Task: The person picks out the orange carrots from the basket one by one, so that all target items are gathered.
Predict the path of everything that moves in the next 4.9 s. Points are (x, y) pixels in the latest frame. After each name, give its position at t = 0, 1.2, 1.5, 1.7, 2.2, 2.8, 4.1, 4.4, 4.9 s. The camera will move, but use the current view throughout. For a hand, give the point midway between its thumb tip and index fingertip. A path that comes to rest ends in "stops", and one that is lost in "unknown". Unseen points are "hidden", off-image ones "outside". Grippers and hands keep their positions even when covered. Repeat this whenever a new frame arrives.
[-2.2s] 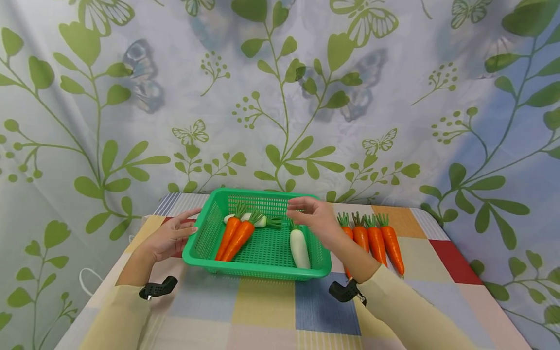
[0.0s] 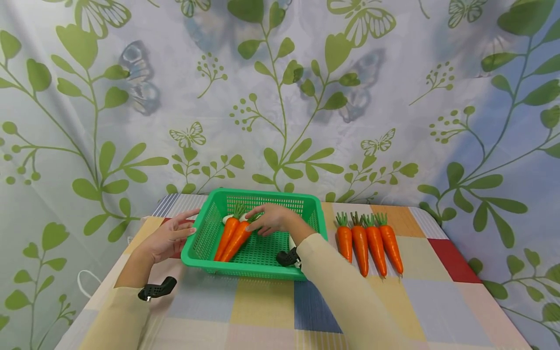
orange carrot: (237, 239) (238, 240) (241, 237) (243, 235) (250, 232) (255, 227) (275, 226) (287, 227) (310, 227)
right hand: (248, 225) (244, 228) (246, 223) (248, 221) (252, 216) (258, 210) (280, 206) (292, 205) (317, 206)

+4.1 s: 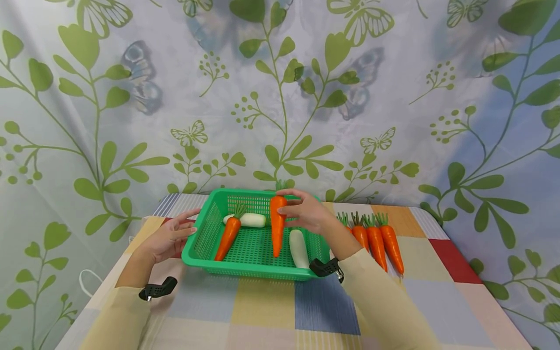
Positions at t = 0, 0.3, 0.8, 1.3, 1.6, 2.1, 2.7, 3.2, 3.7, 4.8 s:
orange carrot: (277, 223) (289, 223) (311, 222) (336, 229) (359, 235) (385, 240) (404, 243) (405, 248) stops
right hand: (281, 202) (293, 202) (318, 202) (346, 209) (370, 213) (397, 221) (414, 226) (411, 229) stops

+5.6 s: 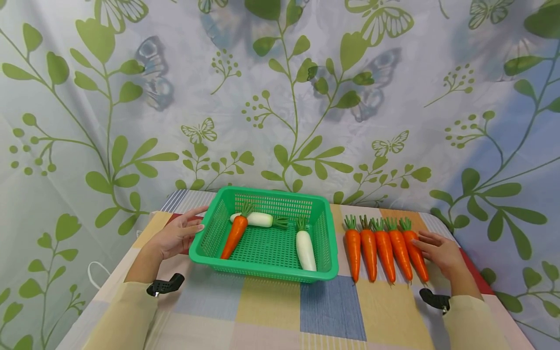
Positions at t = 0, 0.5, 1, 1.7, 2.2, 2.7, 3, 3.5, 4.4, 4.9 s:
right hand: (421, 236) (421, 233) (408, 232) (374, 232) (352, 230) (329, 225) (317, 221) (300, 217) (267, 206) (254, 209)

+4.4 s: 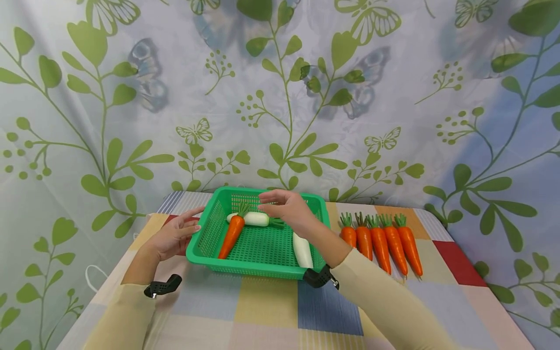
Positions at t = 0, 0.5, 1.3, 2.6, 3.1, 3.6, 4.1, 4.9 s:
orange carrot: (232, 235) (232, 235) (232, 235) (231, 235) (232, 234) (233, 234) (236, 231) (244, 227)
right hand: (263, 204) (250, 208) (243, 215) (234, 222) (235, 223) (236, 222) (238, 216) (245, 210)

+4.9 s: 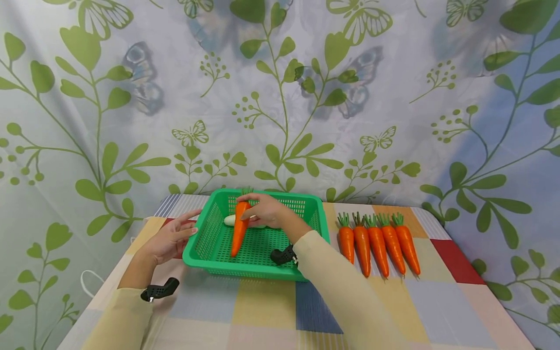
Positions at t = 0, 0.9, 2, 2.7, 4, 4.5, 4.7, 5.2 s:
orange carrot: (240, 227) (253, 226) (283, 228) (323, 231) (395, 244) (417, 243) (421, 244) (425, 247)
right hand: (241, 210) (254, 207) (287, 208) (331, 210) (409, 227) (430, 226) stops

